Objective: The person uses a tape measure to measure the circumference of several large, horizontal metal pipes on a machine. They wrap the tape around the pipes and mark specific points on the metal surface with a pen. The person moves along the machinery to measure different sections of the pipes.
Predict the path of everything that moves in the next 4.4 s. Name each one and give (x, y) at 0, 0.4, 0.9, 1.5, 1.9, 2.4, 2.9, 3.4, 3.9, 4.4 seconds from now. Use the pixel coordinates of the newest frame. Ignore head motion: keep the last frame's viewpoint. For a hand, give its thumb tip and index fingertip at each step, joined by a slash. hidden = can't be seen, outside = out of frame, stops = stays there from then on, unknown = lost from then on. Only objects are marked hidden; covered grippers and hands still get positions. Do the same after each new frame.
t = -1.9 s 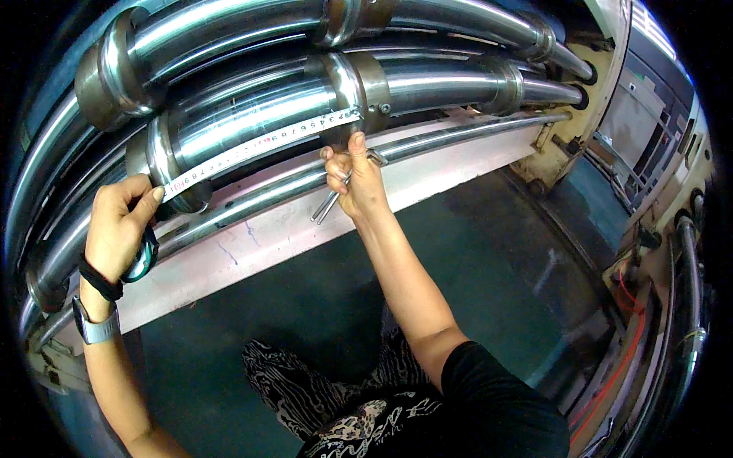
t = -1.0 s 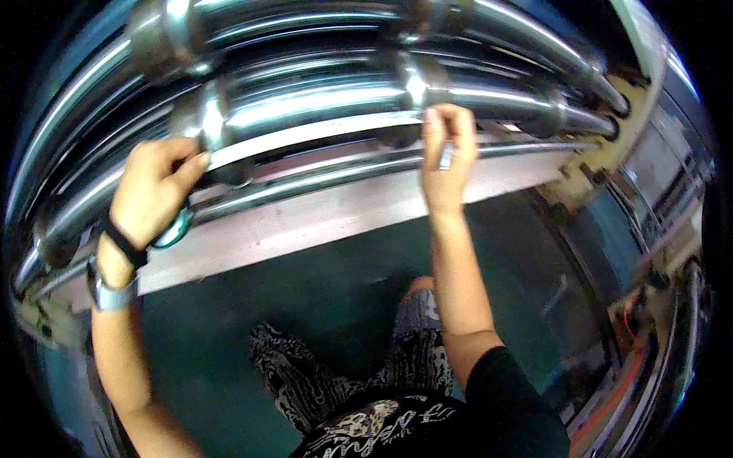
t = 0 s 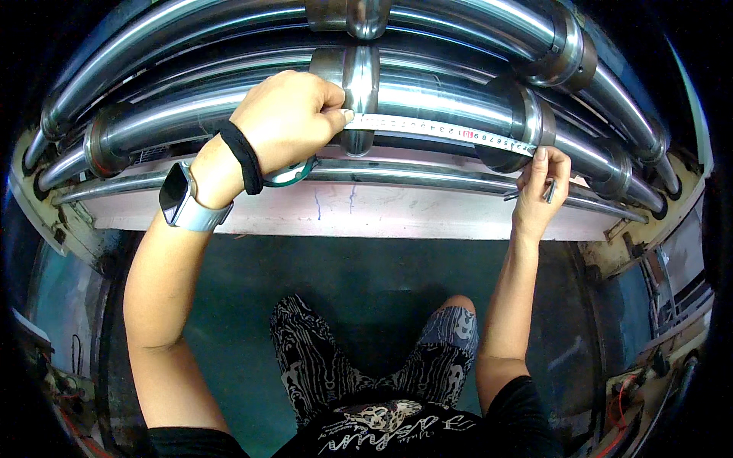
metal hex keys: (541, 192) (538, 192) (481, 212) (477, 201) (475, 199) (478, 203) (536, 195) (540, 197) stops
left hand: (345, 113)/(318, 121) (344, 113)/(317, 121) (334, 113)/(301, 125) (330, 114)/(301, 126) (333, 113)/(305, 126) (329, 114)/(301, 126) (332, 117)/(299, 126) (348, 113)/(316, 121) stops
right hand: (542, 150)/(537, 153) (541, 151)/(535, 154) (505, 168)/(491, 172) (514, 159)/(492, 165) (511, 158)/(492, 166) (513, 159)/(493, 167) (532, 154)/(532, 157) (543, 153)/(540, 155) stops

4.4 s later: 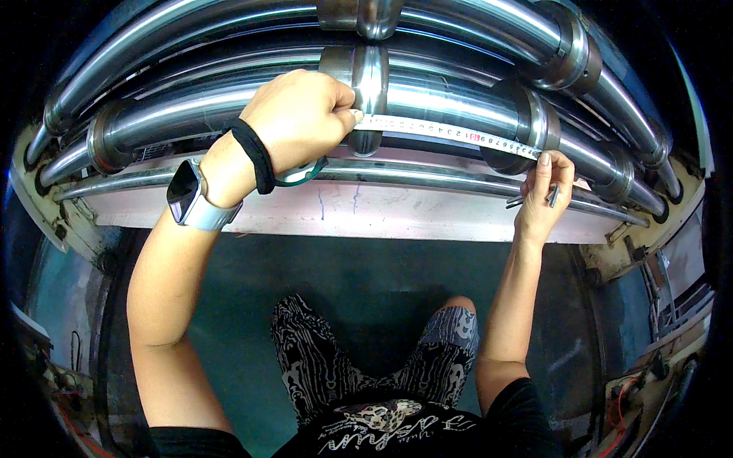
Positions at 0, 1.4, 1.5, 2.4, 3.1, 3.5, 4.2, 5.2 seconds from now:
teal tape measure: (300, 173) (293, 175) (286, 179) (307, 179) (307, 178) (307, 177) hidden (313, 215)
metal hex keys: (544, 198) (542, 203) (541, 203) (548, 199) (547, 198) (547, 197) (460, 277) (552, 174)
left hand: (354, 115)/(328, 120) (340, 120)/(311, 130) (340, 122)/(308, 130) (361, 116)/(332, 123) (362, 114)/(334, 123) (361, 114)/(334, 121) (340, 221)/(337, 193) (330, 174)/(329, 146)
right hand: (545, 155)/(543, 157) (536, 158)/(535, 161) (535, 158)/(535, 160) (548, 156)/(545, 158) (546, 154)/(544, 158) (546, 153)/(544, 157) (462, 279)/(464, 271) (562, 184)/(556, 168)

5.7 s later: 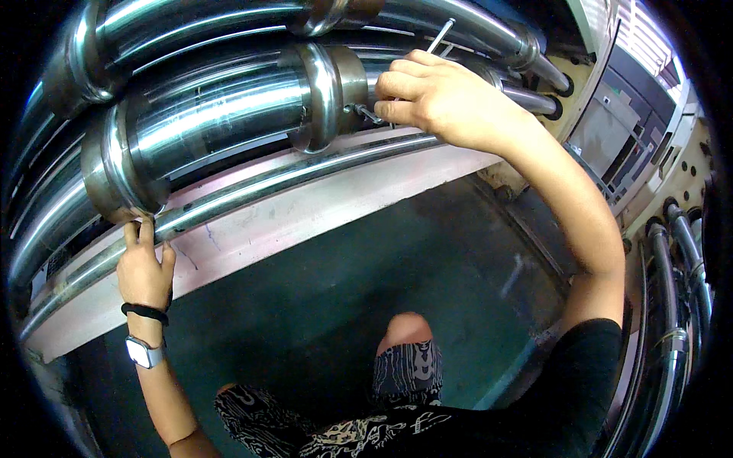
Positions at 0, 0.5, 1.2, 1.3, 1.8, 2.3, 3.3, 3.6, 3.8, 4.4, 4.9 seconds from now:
metal hex keys: (401, 86) (402, 82) (378, 146) (380, 143) (375, 148) (372, 145) (530, 377) outside outside hidden hidden
left hand: (159, 246)/(146, 216) (160, 247)/(146, 221) (161, 249)/(147, 220) (162, 249)/(148, 218) (163, 249)/(149, 225) (163, 246)/(150, 226) (325, 246)/(331, 228) (311, 245)/(318, 228) (283, 234)/(290, 217) (228, 217)/(232, 199) (143, 225)/(135, 201)
right hand: (405, 117)/(395, 109) (402, 109)/(392, 101) (385, 145)/(370, 142) (387, 145)/(370, 147) (386, 146)/(364, 155) (384, 141)/(365, 157) (528, 389)/(531, 385) outside outside unknown

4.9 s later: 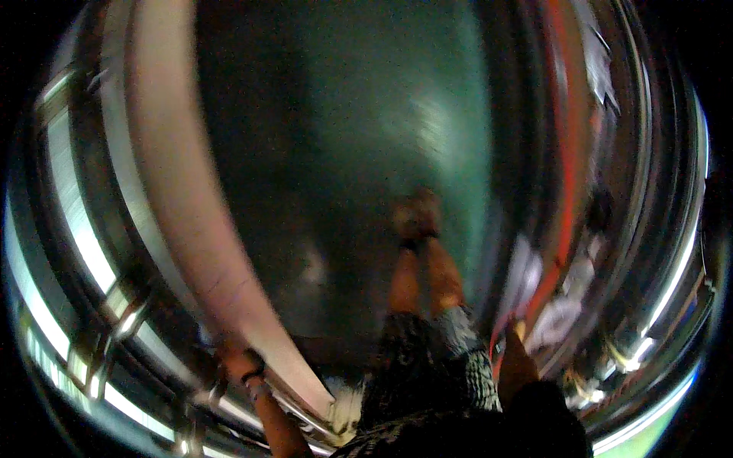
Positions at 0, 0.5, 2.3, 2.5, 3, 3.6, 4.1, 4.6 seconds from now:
teal tape measure: hidden (322, 366) (473, 425) (469, 416) (452, 396) (464, 374) (452, 358) (450, 360)
metal hex keys: hidden (459, 266) (511, 415) (521, 404) (529, 397) (532, 411) (523, 421) (523, 420)
left hand: (232, 336)/(218, 342) (313, 333)/(286, 316) (514, 425)/(502, 408) (509, 417)/(499, 399) (498, 394)/(486, 378) (505, 376)/(496, 363) (503, 360)/(492, 346) (497, 362)/(488, 350)
right hand: (524, 308)/(528, 309) (456, 272)/(457, 266) (526, 417)/(529, 415) (538, 407)/(541, 406) (543, 405)/(547, 404) (539, 409)/(539, 411) (535, 413)/(534, 417) (535, 413)/(535, 418)

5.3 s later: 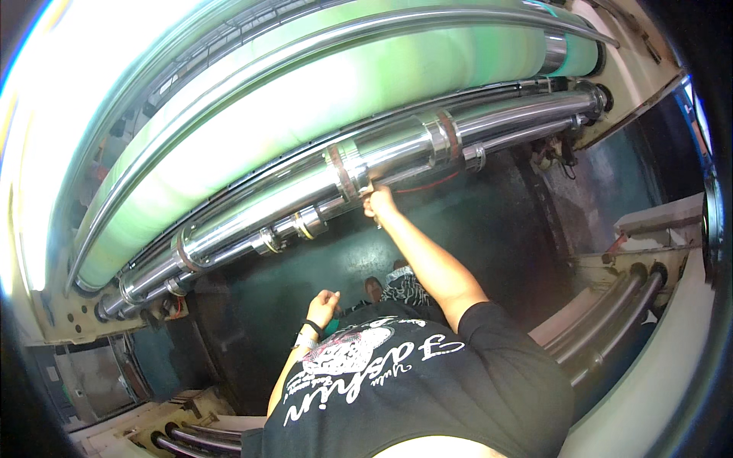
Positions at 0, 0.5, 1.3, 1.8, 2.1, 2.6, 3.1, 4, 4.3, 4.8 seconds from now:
teal tape measure: (331, 325) (334, 324) (263, 327) (289, 311) (294, 316) (257, 325) (262, 256) hidden hidden hidden
metal hex keys: (374, 208) (372, 213) (353, 211) (361, 170) (320, 159) (318, 167) (299, 147) (275, 172) (277, 172) (280, 168)
steel shaft collar with brown band: (348, 169) (348, 169) (348, 169) (348, 169) (338, 173) (322, 180) (315, 184) (287, 197) stops
left hand: (337, 294)/(336, 299) (339, 293)/(337, 299) (266, 301)/(268, 306) (296, 280)/(296, 283) (296, 280)/(300, 284) (253, 288)/(258, 288) (273, 221)/(263, 205) (286, 219)/(266, 173) stops
right hand: (367, 185)/(363, 193) (362, 195)/(359, 198) (369, 190)/(365, 190) (357, 170)/(359, 164) (315, 160)/(317, 156) (312, 163)/(309, 165) (297, 154)/(300, 151) (277, 178)/(278, 173) (279, 177)/(281, 172) (282, 167)/(284, 166)

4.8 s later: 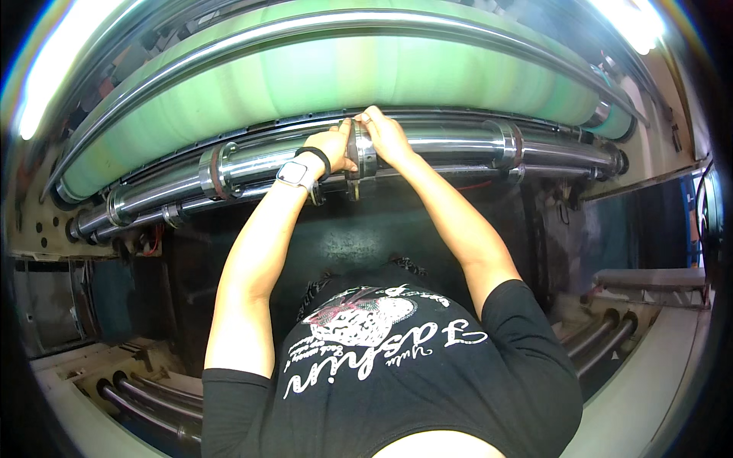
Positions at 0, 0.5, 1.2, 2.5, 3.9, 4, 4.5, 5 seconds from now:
metal hex keys: (364, 118) (379, 165) (398, 142) (387, 163) (470, 171) (469, 172) (470, 169) (464, 174)
left hand: (350, 169)/(345, 119) (351, 177)/(342, 118) (351, 176)/(343, 119) (332, 220)/(329, 191) (348, 244)/(343, 229) (350, 245)/(345, 230) (338, 240)/(333, 225) (341, 236)/(336, 221)
right hand: (368, 118)/(367, 118) (385, 170)/(387, 170) (379, 163)/(379, 160) (393, 170)/(402, 177) (477, 170)/(473, 168) (475, 171)/(470, 169) (478, 162)/(471, 162) (473, 174)/(467, 173)

